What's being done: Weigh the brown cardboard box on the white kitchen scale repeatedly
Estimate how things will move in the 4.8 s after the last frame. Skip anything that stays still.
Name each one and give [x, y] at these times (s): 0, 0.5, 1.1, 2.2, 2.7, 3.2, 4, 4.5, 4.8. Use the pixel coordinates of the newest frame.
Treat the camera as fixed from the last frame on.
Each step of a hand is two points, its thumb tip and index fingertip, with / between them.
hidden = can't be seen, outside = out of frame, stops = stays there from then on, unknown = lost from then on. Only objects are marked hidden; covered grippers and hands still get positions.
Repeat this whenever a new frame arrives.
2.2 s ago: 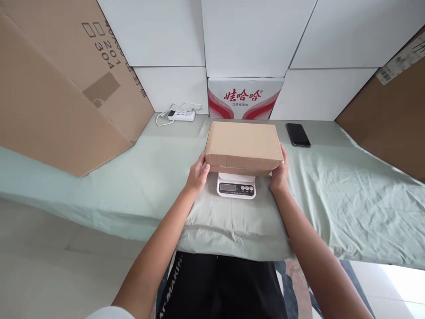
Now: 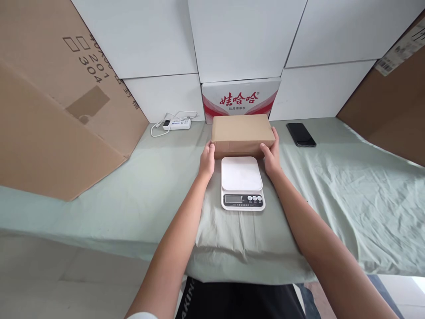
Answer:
small brown cardboard box: [242, 136] [242, 138] [250, 128] [249, 157] [249, 157] [249, 157] [244, 130] [243, 135] [243, 136]
left hand: [212, 142]/[215, 139] [200, 141]/[204, 138] [212, 147]/[214, 133] [201, 183]/[196, 158] [196, 181]/[193, 158] [200, 183]/[200, 158] [209, 140]/[214, 133] [212, 143]/[218, 137] [187, 138]/[190, 132]
right hand: [259, 145]/[269, 127] [267, 144]/[267, 130] [270, 147]/[287, 117] [284, 177]/[299, 151] [303, 170]/[311, 153] [297, 172]/[297, 151] [264, 143]/[277, 119] [262, 145]/[270, 129] [278, 142]/[290, 127]

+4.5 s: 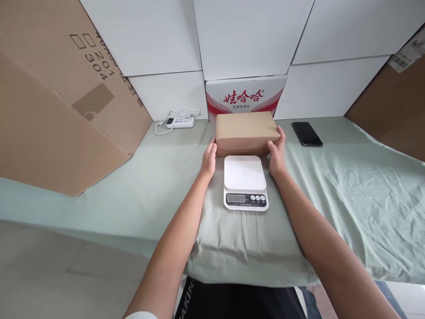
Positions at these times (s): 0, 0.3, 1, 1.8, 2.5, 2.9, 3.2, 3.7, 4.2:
small brown cardboard box: [246, 134] [246, 134] [246, 134] [250, 124] [253, 156] stops
left hand: [215, 141]/[221, 135] [190, 136]/[193, 130] [199, 138]/[204, 135] [206, 145]/[212, 133] [206, 180]/[214, 162] [208, 181]/[215, 162] [207, 181]/[211, 161] [202, 179]/[207, 159] [205, 180]/[211, 161]
right hand: [266, 144]/[275, 127] [283, 141]/[296, 126] [283, 141]/[285, 130] [274, 147]/[295, 117] [280, 176]/[292, 153] [282, 175]/[292, 154] [290, 174]/[299, 150] [303, 166]/[308, 147] [298, 171]/[295, 149]

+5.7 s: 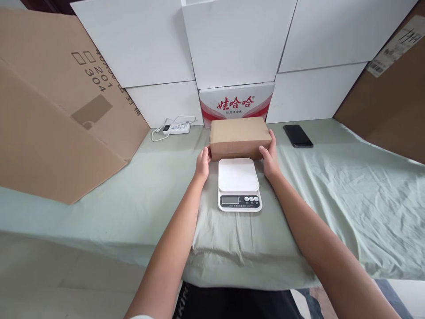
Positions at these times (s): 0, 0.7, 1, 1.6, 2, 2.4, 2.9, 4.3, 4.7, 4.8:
small brown cardboard box: [240, 138] [240, 138] [240, 138] [240, 138] [240, 138] [240, 138] [240, 138] [240, 131] [244, 156] [244, 158]
left hand: [204, 144]/[212, 144] [192, 142]/[199, 141] [201, 144]/[209, 143] [206, 144]/[214, 143] [207, 144]/[215, 144] [207, 145]/[215, 143] [208, 145]/[215, 143] [206, 148]/[210, 139] [199, 187]/[207, 166] [198, 188]/[207, 167]
right hand: [258, 147]/[266, 130] [266, 145]/[276, 130] [264, 145]/[271, 132] [261, 147]/[268, 130] [260, 147]/[268, 130] [260, 147]/[268, 130] [260, 147]/[268, 130] [261, 149]/[279, 123] [269, 180]/[287, 153] [269, 178]/[284, 153]

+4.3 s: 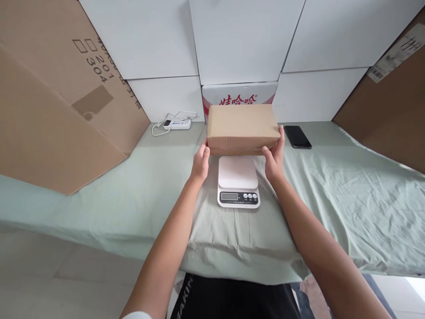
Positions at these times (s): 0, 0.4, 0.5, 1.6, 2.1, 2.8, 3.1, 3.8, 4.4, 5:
small brown cardboard box: [242, 129] [246, 155] [245, 157] [245, 157] [245, 157] [250, 148] [246, 121] [241, 136] stops
left hand: [208, 145]/[212, 135] [200, 182]/[208, 162] [200, 183]/[209, 163] [192, 176]/[199, 159] [196, 175]/[205, 159] [201, 173]/[209, 153] [205, 135]/[212, 130] [186, 136]/[191, 132] [201, 138]/[206, 136] [208, 141]/[214, 138]
right hand: [263, 148]/[281, 124] [269, 178]/[287, 153] [268, 177]/[284, 152] [285, 175]/[296, 150] [284, 173]/[291, 150] [284, 171]/[297, 142] [270, 140]/[285, 117] [291, 141]/[301, 131] [275, 141]/[276, 133] [265, 142]/[265, 132]

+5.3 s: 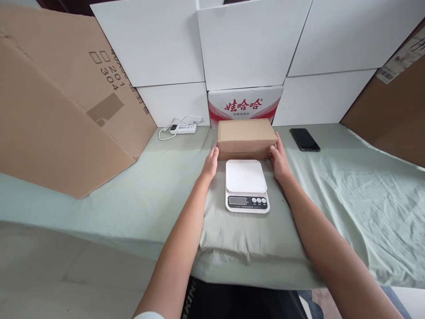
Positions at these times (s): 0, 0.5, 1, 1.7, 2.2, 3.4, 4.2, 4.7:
small brown cardboard box: [246, 139] [256, 139] [254, 157] [255, 160] [254, 159] [245, 141] stops
left hand: [216, 145]/[220, 141] [209, 161]/[215, 145] [210, 183]/[216, 162] [199, 180]/[203, 159] [209, 184]/[216, 165] [205, 145]/[211, 142] [211, 145]/[217, 144] [210, 145]/[216, 143]
right hand: [269, 146]/[273, 133] [282, 163]/[297, 134] [280, 182]/[295, 155] [287, 180]/[307, 155] [283, 181]/[294, 154] [279, 147]/[287, 134] [269, 150]/[270, 137] [269, 149]/[269, 137]

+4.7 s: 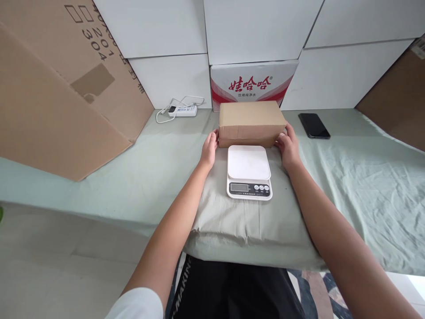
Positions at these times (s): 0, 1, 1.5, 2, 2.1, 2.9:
small brown cardboard box: [252, 123] [257, 116] [262, 123] [257, 138] stops
left hand: [212, 128]/[219, 127] [215, 135]/[221, 128] [208, 159]/[215, 138] [206, 167]/[215, 147] stops
right hand: [276, 134]/[277, 121] [276, 143]/[292, 109] [286, 163]/[311, 114] [283, 165]/[302, 130] [282, 165]/[302, 130] [283, 162]/[296, 134]

